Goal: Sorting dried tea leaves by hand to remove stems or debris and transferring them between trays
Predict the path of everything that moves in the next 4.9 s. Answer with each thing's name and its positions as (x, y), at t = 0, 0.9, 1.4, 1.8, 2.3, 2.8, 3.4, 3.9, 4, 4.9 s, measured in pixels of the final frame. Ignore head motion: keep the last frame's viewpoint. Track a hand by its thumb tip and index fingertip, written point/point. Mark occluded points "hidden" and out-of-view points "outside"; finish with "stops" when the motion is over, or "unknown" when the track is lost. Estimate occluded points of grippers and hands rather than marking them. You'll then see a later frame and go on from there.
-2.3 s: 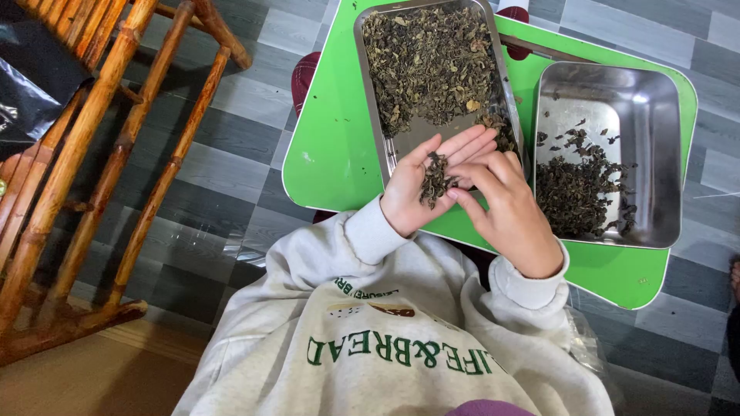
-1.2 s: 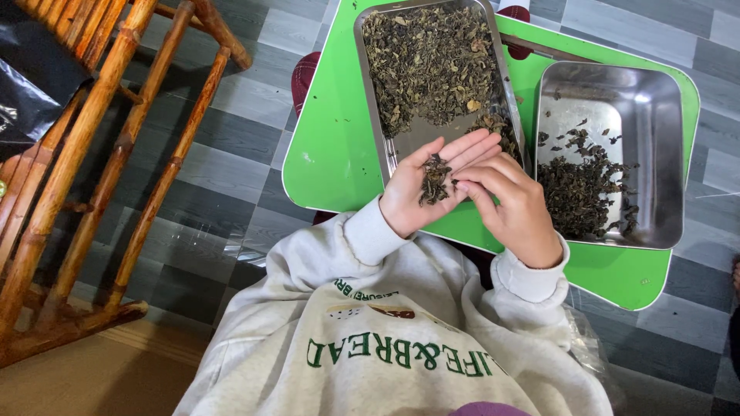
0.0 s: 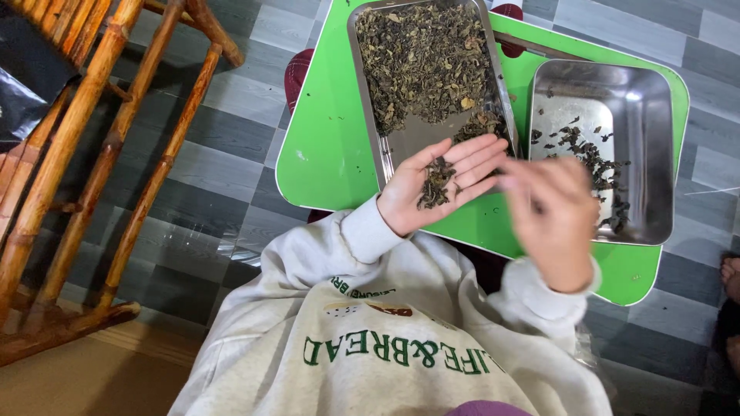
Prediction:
small handful of dried tea leaves: (436, 184) (438, 198) (430, 192) (425, 188) (433, 195) (432, 200) (435, 192) (418, 191) (418, 192) (414, 187)
left hand: (450, 141)/(493, 138) (449, 154)/(442, 175) (443, 148)/(451, 166) (443, 148)/(487, 153) (445, 154)/(485, 164) (444, 151)/(457, 175) (455, 155)/(488, 154) (434, 206)/(441, 157) (435, 156)/(449, 160) (423, 150)/(457, 148)
right hand: (503, 177)/(504, 164) (446, 181)/(441, 177) (443, 167)/(440, 163) (579, 168)/(580, 173) (460, 191)/(462, 184) (448, 181)/(444, 175) (567, 194)/(570, 196) (453, 185)/(451, 178) (448, 184)/(448, 183) (433, 179)/(428, 174)

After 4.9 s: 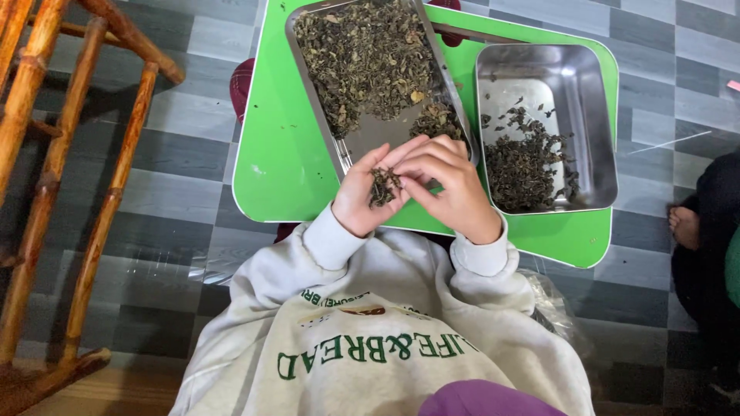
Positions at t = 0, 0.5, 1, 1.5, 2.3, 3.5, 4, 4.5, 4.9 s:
small handful of dried tea leaves: (383, 186) (386, 184) (375, 172) (373, 179) (383, 184) (387, 181) stops
left hand: (387, 149)/(420, 142) (389, 144)/(426, 139) (366, 131)/(401, 121) (358, 127)/(404, 108) (372, 132)/(417, 119) (379, 141)/(421, 127) stops
right hand: (400, 177)/(394, 173) (407, 170)/(406, 166) (536, 162)/(541, 147) (397, 193)/(395, 173) (549, 152)/(558, 157) (390, 197)/(385, 186) (402, 189)/(403, 179) (451, 177)/(452, 178) (503, 172)/(504, 164)

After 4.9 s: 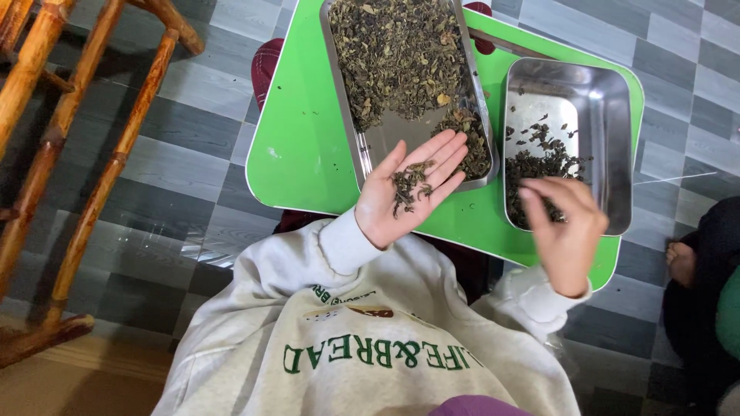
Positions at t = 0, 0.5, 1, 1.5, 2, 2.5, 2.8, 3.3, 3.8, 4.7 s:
right hand: (523, 190)/(526, 182) (412, 215)/(408, 201) (421, 202)/(420, 180) (408, 213)/(403, 205) (404, 218)/(396, 213) (554, 188)/(551, 193) (535, 182)/(534, 188) (405, 211)/(413, 201) (403, 203)/(408, 195) (426, 194)/(417, 185)

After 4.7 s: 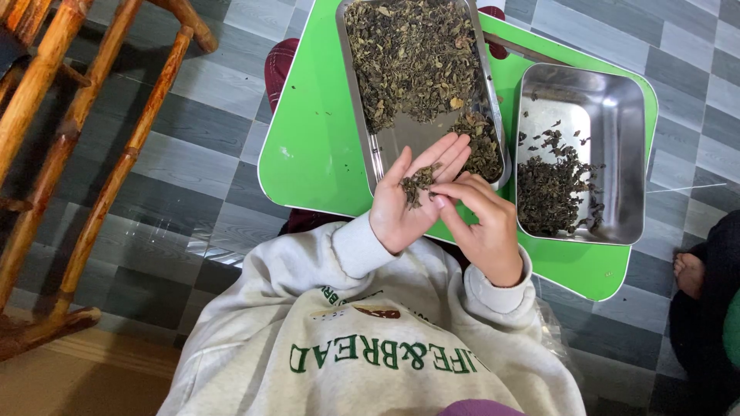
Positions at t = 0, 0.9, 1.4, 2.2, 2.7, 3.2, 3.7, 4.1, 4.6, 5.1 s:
small handful of dried tea leaves: (417, 184) (419, 184) (419, 188) (425, 195) (423, 198) (421, 200) (425, 200) stops
left hand: (408, 149)/(453, 136) (410, 148)/(457, 135) (408, 149)/(453, 137) (417, 154)/(464, 145) (418, 156)/(465, 148) (421, 156)/(468, 149) (422, 157)/(469, 150) (425, 158)/(473, 151) (428, 152)/(476, 147) (417, 152)/(467, 142)
right hand: (438, 196)/(430, 187) (442, 195)/(444, 184) (543, 194)/(548, 189) (437, 200)/(438, 192) (449, 191)/(441, 186) (430, 191)/(429, 185) (436, 191)/(437, 188) (460, 191)/(461, 188) (551, 192)/(557, 191) (447, 205)/(444, 198)

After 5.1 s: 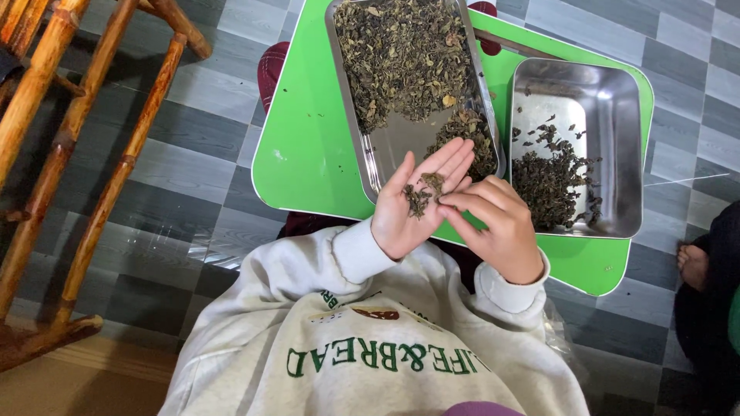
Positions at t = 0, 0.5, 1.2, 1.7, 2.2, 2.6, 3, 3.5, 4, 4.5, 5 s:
left hand: (410, 153)/(460, 140) (415, 155)/(464, 144) (422, 157)/(470, 150) (429, 160)/(471, 157) (421, 156)/(468, 155) (422, 159)/(467, 158) (419, 157)/(469, 156) (416, 158)/(467, 153) (412, 158)/(464, 154) (417, 161)/(463, 154) (420, 161)/(466, 154)
right hand: (441, 205)/(438, 197) (451, 203)/(450, 200) (462, 194)/(459, 187) (545, 189)/(553, 196) (413, 201)/(411, 184) (433, 195)/(427, 189) (470, 192)/(470, 186) (491, 203)/(491, 205) (435, 205)/(428, 194) (420, 205)/(420, 202) (450, 196)/(445, 191)

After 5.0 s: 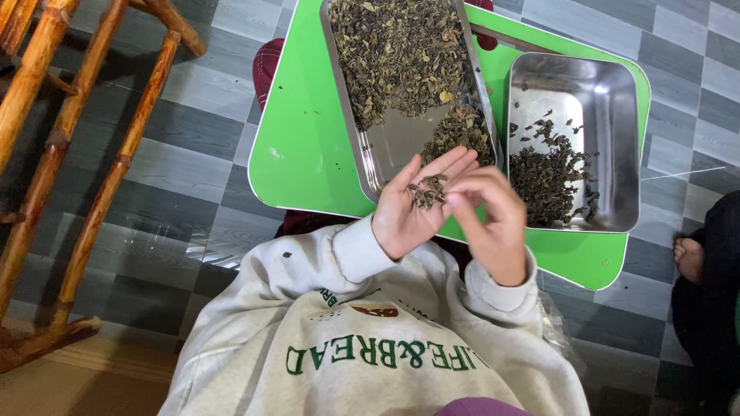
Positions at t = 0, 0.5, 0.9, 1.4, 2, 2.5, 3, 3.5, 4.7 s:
small handful of dried tea leaves: (428, 192) (430, 189) (426, 178) (427, 177) (434, 158) (448, 151) (464, 144) stops
left hand: (419, 157)/(464, 149) (424, 154)/(467, 147) (417, 143)/(457, 134) (410, 140)/(455, 132) (434, 120)/(466, 115) (514, 94)/(483, 77) (408, 88)/(427, 76) (407, 110)/(417, 59) (433, 77)/(442, 6)
right hand: (449, 192)/(444, 187) (531, 185)/(530, 192) (289, 254)/(288, 254) (286, 254)/(290, 258) (585, 204)/(581, 200) (591, 220)/(588, 216) (562, 224)/(559, 216) (545, 223)/(543, 220) (536, 217)/(533, 213)

